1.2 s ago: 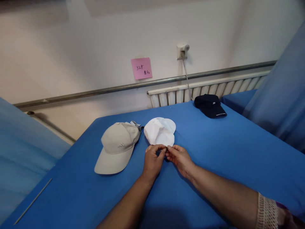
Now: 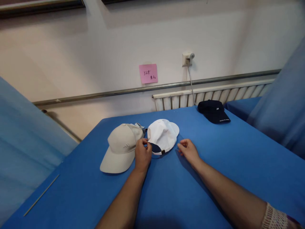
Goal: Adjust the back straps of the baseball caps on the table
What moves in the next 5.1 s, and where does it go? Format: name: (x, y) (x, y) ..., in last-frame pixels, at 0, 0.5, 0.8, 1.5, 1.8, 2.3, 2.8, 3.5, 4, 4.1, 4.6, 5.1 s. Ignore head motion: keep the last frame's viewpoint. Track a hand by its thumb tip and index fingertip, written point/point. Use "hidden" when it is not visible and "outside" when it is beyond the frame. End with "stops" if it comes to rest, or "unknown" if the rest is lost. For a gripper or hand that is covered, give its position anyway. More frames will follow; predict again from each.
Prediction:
white baseball cap: (162, 135) (163, 138) (167, 143) (166, 146) (169, 146) (171, 153) (170, 151) (168, 151) stops
left hand: (149, 143)/(149, 144) (157, 147)/(153, 142) (147, 144)/(147, 144) (144, 143)/(147, 143) (150, 140)/(147, 138) (150, 145)/(149, 143) (151, 145)/(151, 146) (149, 144)/(149, 145) (150, 143)/(149, 145) (150, 144)/(149, 145) (150, 144)/(149, 148) (155, 147)/(153, 151)
right hand: (177, 145)/(180, 143) (175, 143)/(175, 144) (177, 154)/(176, 155) (179, 139)/(177, 138) (184, 138)/(184, 141) (179, 151)/(181, 151) (180, 147)/(182, 150) (177, 151)/(176, 145) (179, 148)/(178, 148) (180, 147)/(180, 146) (177, 150)/(177, 148) (176, 150)/(177, 147)

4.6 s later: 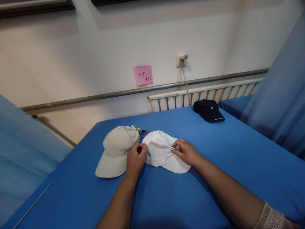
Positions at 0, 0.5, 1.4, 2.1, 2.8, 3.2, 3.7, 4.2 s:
white baseball cap: (164, 151) (165, 151) (222, 130) (233, 132) (238, 135) stops
beige baseball cap: (117, 149) (117, 149) (117, 149) (117, 149) (117, 149) (119, 149) (119, 149) (125, 147)
left hand: (146, 147)/(146, 150) (151, 149)/(150, 153) (165, 154)/(165, 153) (164, 155)/(166, 154) (130, 143)/(124, 137) (119, 143)/(111, 142) (115, 143)/(114, 144) (127, 132)/(120, 129)
right hand: (173, 151)/(174, 149) (173, 151)/(174, 148) (235, 134)/(239, 136) (247, 135)/(251, 137) (168, 160)/(167, 162) (170, 162)/(169, 164) (170, 163)/(169, 164) (169, 159)/(169, 161)

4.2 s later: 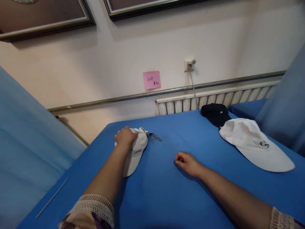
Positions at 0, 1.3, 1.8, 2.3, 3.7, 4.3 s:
beige baseball cap: (134, 147) (184, 143) (178, 144) hidden (181, 138) (178, 134)
left hand: (136, 133)/(130, 130) (174, 148)/(177, 143) (169, 147)/(171, 147) (162, 145)/(159, 141) (179, 167)/(183, 167) (170, 154)/(171, 147)
right hand: (176, 162)/(176, 163) (194, 136)/(196, 134) (189, 141)/(192, 133) unknown

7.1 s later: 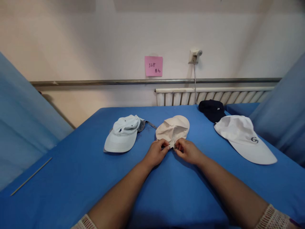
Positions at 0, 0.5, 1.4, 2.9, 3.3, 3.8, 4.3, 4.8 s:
left hand: (170, 147)/(170, 148) (171, 147)/(170, 148) (169, 149)/(170, 150) (168, 147)/(169, 148) (170, 148)/(171, 148) (167, 148)/(169, 149) (170, 149)/(170, 151) (173, 152)/(174, 142)

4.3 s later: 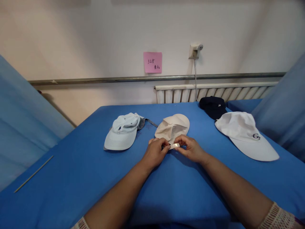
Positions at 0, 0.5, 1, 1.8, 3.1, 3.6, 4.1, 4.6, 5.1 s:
left hand: (169, 147)/(169, 148) (172, 150)/(173, 140) (168, 143)/(167, 138) (170, 144)/(170, 142) (171, 144)/(173, 142) stops
right hand: (176, 148)/(175, 145) (174, 148)/(172, 143) (177, 141)/(177, 145) (173, 140)/(176, 144) (173, 140)/(174, 143) (171, 144)/(172, 142) (171, 143)/(173, 143) (169, 147)/(172, 146) (170, 146)/(174, 148)

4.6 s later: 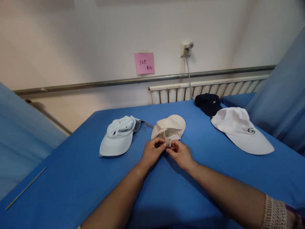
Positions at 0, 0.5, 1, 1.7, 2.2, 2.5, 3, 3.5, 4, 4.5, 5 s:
beige baseball cap: (169, 129) (169, 129) (169, 130) (168, 130) (168, 129) (167, 129) (167, 130) (167, 131) (166, 132) (164, 133) (163, 132)
right hand: (166, 149)/(169, 148) (167, 148)/(171, 150) (166, 148)/(171, 151) (166, 147)/(171, 151) (167, 148)/(166, 148) (170, 147)/(166, 145) (171, 142)/(168, 142) (168, 147)/(168, 143) stops

